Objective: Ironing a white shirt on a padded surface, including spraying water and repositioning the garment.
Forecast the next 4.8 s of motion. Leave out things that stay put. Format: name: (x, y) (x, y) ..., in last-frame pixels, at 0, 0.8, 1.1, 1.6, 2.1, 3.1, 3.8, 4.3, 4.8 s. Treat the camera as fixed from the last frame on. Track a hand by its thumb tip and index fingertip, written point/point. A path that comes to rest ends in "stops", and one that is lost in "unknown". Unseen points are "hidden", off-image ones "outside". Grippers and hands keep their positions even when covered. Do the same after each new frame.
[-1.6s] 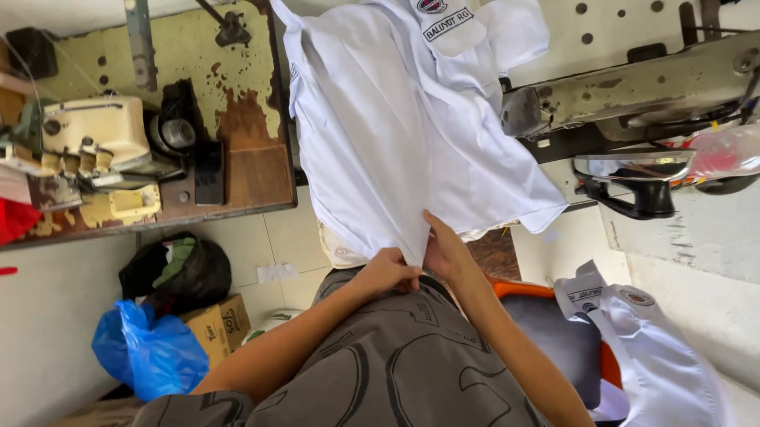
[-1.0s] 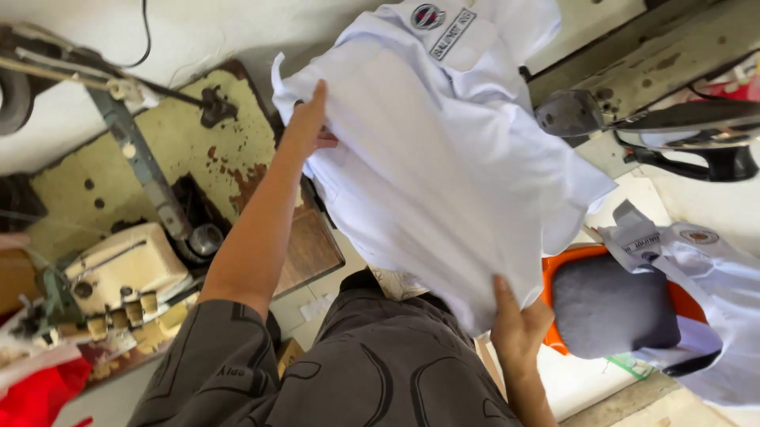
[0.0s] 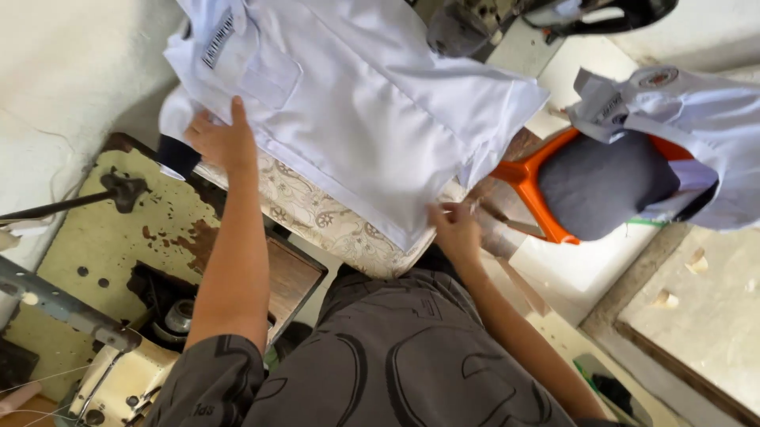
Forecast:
white uniform shirt: (350, 101) (347, 140) (340, 140) (337, 133) (336, 124) (333, 92) (342, 129) (339, 137) (288, 144)
plastic bottle with red label and cap: outside outside outside outside outside outside (612, 69) (590, 185) (364, 182)
left hand: (240, 98)/(206, 107) (334, 193)/(328, 178) (371, 216)/(371, 202) (313, 158)/(308, 143) (298, 112)/(280, 85) outside (404, 249)/(383, 240) (327, 251)/(331, 254) (312, 261)/(306, 258)
right hand: (425, 207)/(444, 205) (422, 208)/(425, 216) (422, 208)/(423, 211) (434, 202)/(434, 208) (429, 215)/(444, 233) (500, 138)/(501, 126) unknown

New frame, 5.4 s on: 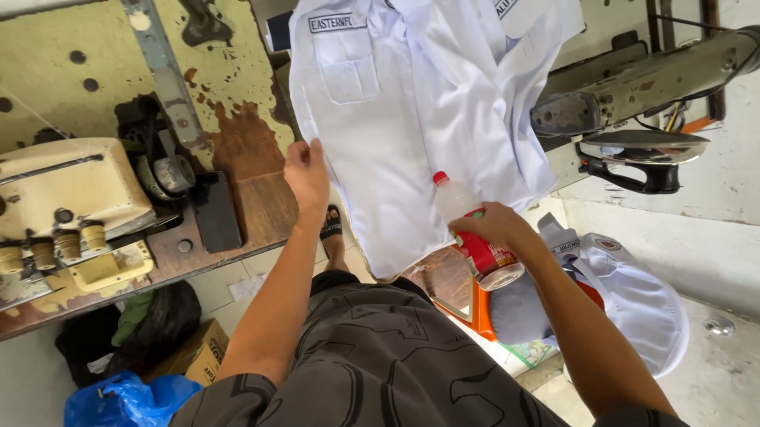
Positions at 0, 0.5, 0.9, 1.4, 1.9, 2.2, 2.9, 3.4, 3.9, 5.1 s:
white uniform shirt: (422, 113) (432, 88) (422, 101) (421, 97) (428, 122) (424, 143) (431, 173) (416, 119) stops
plastic bottle with red label and cap: (477, 231) (390, 119) (403, 158) (381, 165) (411, 267) (433, 318) (509, 315) (416, 305) (264, 142) (200, 103)
steel clothes iron with black handle: (641, 160) (641, 160) (641, 160) (641, 160) (641, 160) (641, 160) (641, 160) (641, 160) (641, 160) (493, 251)
left hand: (318, 142)/(315, 148) (336, 179)/(336, 185) (350, 249)/(348, 248) (354, 270)/(352, 268) (352, 276)/(349, 266) (356, 286)/(353, 272) (355, 292)/(352, 276) (382, 304)/(366, 277) (291, 145)/(246, 136) (464, 191)/(469, 169)
right hand: (431, 231)/(468, 218) (360, 143)/(393, 116) (376, 166)/(412, 137) (358, 184)/(384, 146) (391, 289)/(405, 242) (415, 341)/(423, 296) (492, 328)/(505, 303) (412, 344)/(419, 283) (485, 240)/(499, 216) (486, 267)/(508, 275)

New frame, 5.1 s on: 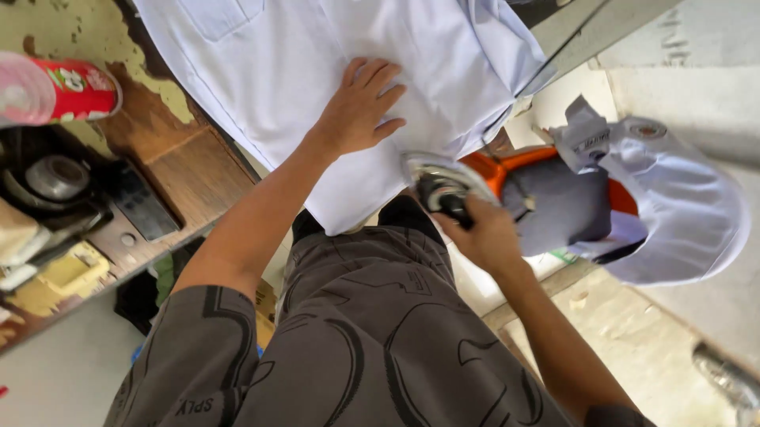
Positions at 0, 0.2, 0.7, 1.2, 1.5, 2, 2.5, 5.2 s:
steel clothes iron with black handle: (449, 192) (395, 190) (389, 163) (373, 81) (353, 102) (337, 62) (320, 0) (390, 100)
left hand: (403, 120)/(402, 90) (434, 112)/(445, 76) (439, 49)/(431, 33) outside outside outside outside unknown
right hand: (437, 216)/(468, 219) (377, 207)/(405, 197) (371, 172)/(395, 146) (349, 77)/(381, 70) (329, 102)/(363, 80) (304, 48)/(343, 26) outside (370, 96)/(404, 87)

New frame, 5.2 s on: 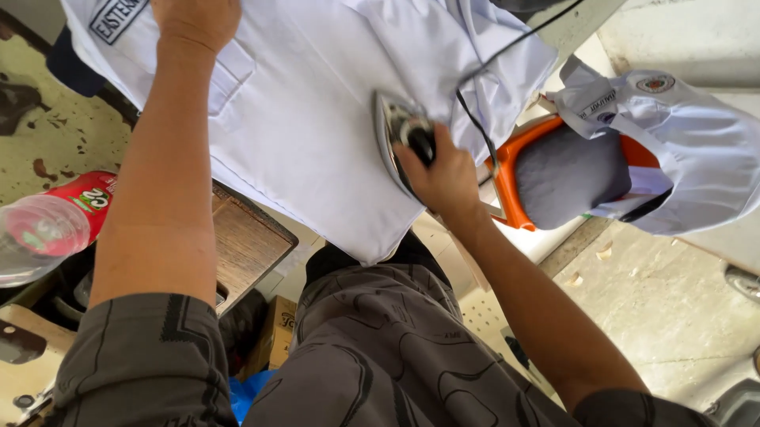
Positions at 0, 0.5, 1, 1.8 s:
steel clothes iron with black handle: (410, 142) (415, 184) (348, 114) (358, 142)
right hand: (395, 151)/(425, 131) (398, 194)/(422, 164) (311, 99)/(337, 100) (335, 148)/(363, 113)

